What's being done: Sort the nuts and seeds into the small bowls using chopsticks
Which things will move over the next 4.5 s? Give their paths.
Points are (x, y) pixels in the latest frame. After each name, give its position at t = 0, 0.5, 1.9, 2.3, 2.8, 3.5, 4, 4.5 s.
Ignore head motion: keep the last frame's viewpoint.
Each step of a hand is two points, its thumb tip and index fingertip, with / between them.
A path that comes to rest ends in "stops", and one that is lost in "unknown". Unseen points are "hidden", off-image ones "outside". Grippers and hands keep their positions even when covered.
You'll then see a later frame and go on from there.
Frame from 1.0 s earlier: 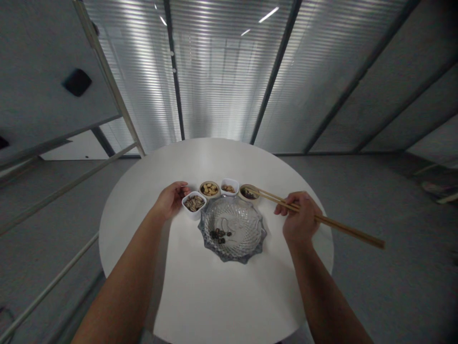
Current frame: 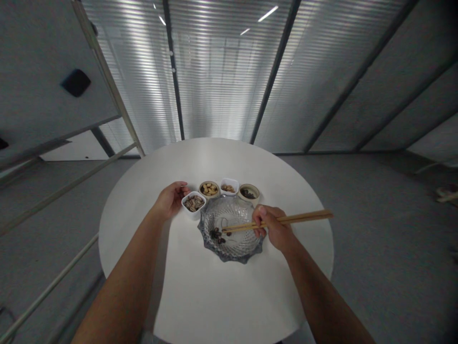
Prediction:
wooden chopsticks: (278, 221) (277, 220) (276, 216) (285, 216) (315, 219) (282, 217) (279, 215) (283, 215)
small dark seed: hidden (221, 231) (223, 228) (225, 219) hidden hidden hidden hidden
small dark seed: (229, 234) (229, 234) (229, 234) (229, 234) (229, 234) (229, 234) (228, 232) (228, 224)
right hand: (260, 207)/(258, 226) (258, 207)/(259, 227) (267, 200)/(258, 220) (279, 197)/(266, 217) (305, 195)/(288, 205) (268, 205)/(267, 223) (271, 198)/(264, 221) (280, 195)/(267, 217)

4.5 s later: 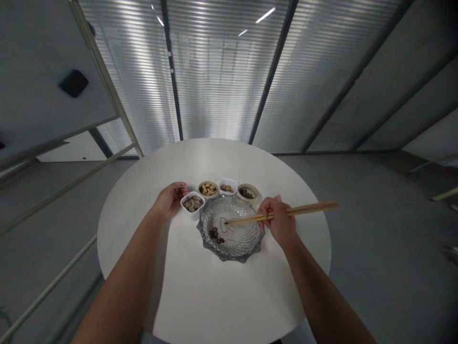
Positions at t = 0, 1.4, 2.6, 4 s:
wooden chopsticks: (281, 214) (268, 221) (278, 217) (274, 217)
right hand: (278, 195)/(265, 216) (253, 208)/(251, 227) (264, 202)/(260, 219) (263, 202)/(255, 220)

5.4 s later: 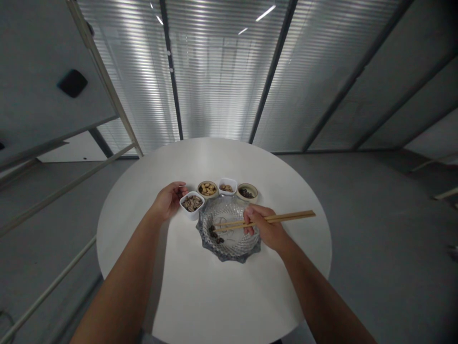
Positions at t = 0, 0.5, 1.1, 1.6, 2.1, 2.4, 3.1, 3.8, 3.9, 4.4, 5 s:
wooden chopsticks: (266, 221) (264, 221) (265, 220) (263, 221) (263, 220) (271, 217) (292, 217) (268, 224) (268, 224) (268, 222) (309, 219)
small dark seed: hidden hidden hidden (210, 226) (211, 227) (213, 216) hidden hidden hidden hidden hidden
small dark seed: hidden hidden hidden hidden hidden hidden hidden hidden hidden (213, 228) (242, 188)
right hand: (247, 207)/(248, 224) (246, 208)/(246, 224) (248, 208)/(248, 224) (245, 208)/(247, 225) (247, 207)/(246, 223) (257, 201)/(253, 218) (276, 198)/(271, 214) (246, 215)/(249, 232) (246, 215)/(249, 232) (248, 210)/(250, 227) (292, 194)/(281, 206)

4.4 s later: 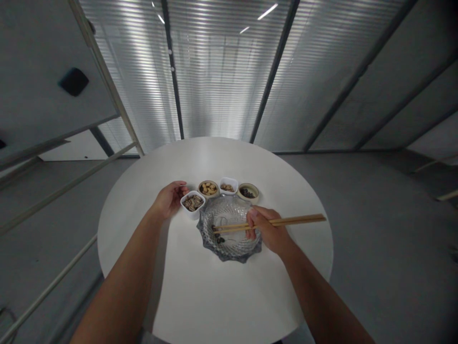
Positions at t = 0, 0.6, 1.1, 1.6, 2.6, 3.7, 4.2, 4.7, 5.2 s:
wooden chopsticks: (270, 223) (311, 220) (270, 225) (267, 224) (285, 215) (270, 223) (270, 222) (267, 223) (306, 213)
small dark seed: (214, 228) (243, 188) hidden hidden hidden hidden hidden hidden hidden
small dark seed: hidden hidden hidden hidden hidden (216, 236) (215, 234) (215, 234) (234, 194)
right hand: (250, 210)/(251, 227) (294, 195)/(282, 206) (250, 212)/(250, 229) (249, 211)/(248, 228) (276, 198)/(270, 215) (252, 211)/(253, 227) (252, 210)/(252, 227) (251, 208)/(251, 227) (301, 193)/(284, 207)

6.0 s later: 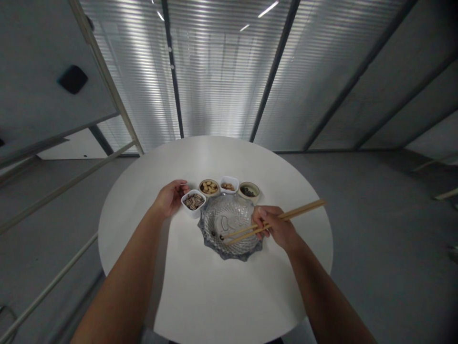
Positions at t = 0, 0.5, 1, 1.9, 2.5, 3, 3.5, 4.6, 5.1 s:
wooden chopsticks: (275, 221) (274, 221) (273, 222) (273, 219) (319, 210) (277, 219) (268, 222) (311, 217) (250, 253)
small dark seed: (222, 238) (220, 237) (219, 236) (221, 235) (247, 189) hidden hidden hidden hidden
right hand: (259, 210)/(261, 229) (257, 210)/(259, 227) (254, 213)/(257, 230) (262, 204)/(257, 225) (320, 189)/(295, 202) (266, 203)/(260, 221) (249, 209)/(250, 225) (293, 193)/(285, 200) (240, 243)/(239, 244)

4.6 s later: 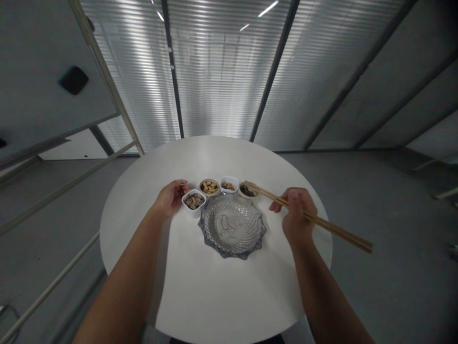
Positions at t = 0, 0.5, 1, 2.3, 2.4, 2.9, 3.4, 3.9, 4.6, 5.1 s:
wooden chopsticks: (308, 216) (246, 243) (241, 241) (294, 204) stops
patterned glass plate: (232, 226) (232, 226) (232, 226) (241, 227) (242, 227) (257, 219) (293, 194) (299, 188) (306, 211) (306, 211)
white square bowl of seeds: (194, 202) (194, 202) (194, 202) hidden hidden (216, 189) (256, 171) (257, 176) (260, 187) (260, 187)
round beige bowl of pale nuts: (209, 187) (209, 187) (209, 187) (218, 185) (218, 185) (234, 180) (275, 163) (283, 158) (279, 178) (279, 178)
white square bowl of brown nuts: (229, 184) (229, 184) (229, 184) (239, 183) (240, 183) (257, 179) (294, 165) (298, 161) (308, 184) (308, 184)
left hand: (184, 184)/(185, 183) (180, 190)/(180, 189) (180, 188)/(180, 186) (226, 204)/(221, 192) (224, 201)/(222, 193) (243, 194)/(238, 189) (280, 171)/(278, 170) (288, 167)/(283, 163) (216, 280)/(210, 245) (212, 296)/(203, 252)
right hand: (290, 192)/(282, 199) (239, 241)/(237, 242) (250, 238)/(237, 241) (250, 200)/(243, 186) (250, 199)/(245, 186) (268, 194)/(261, 182) (301, 178)/(297, 170) (305, 173)/(301, 164) (231, 294)/(226, 252) (223, 309)/(221, 259)

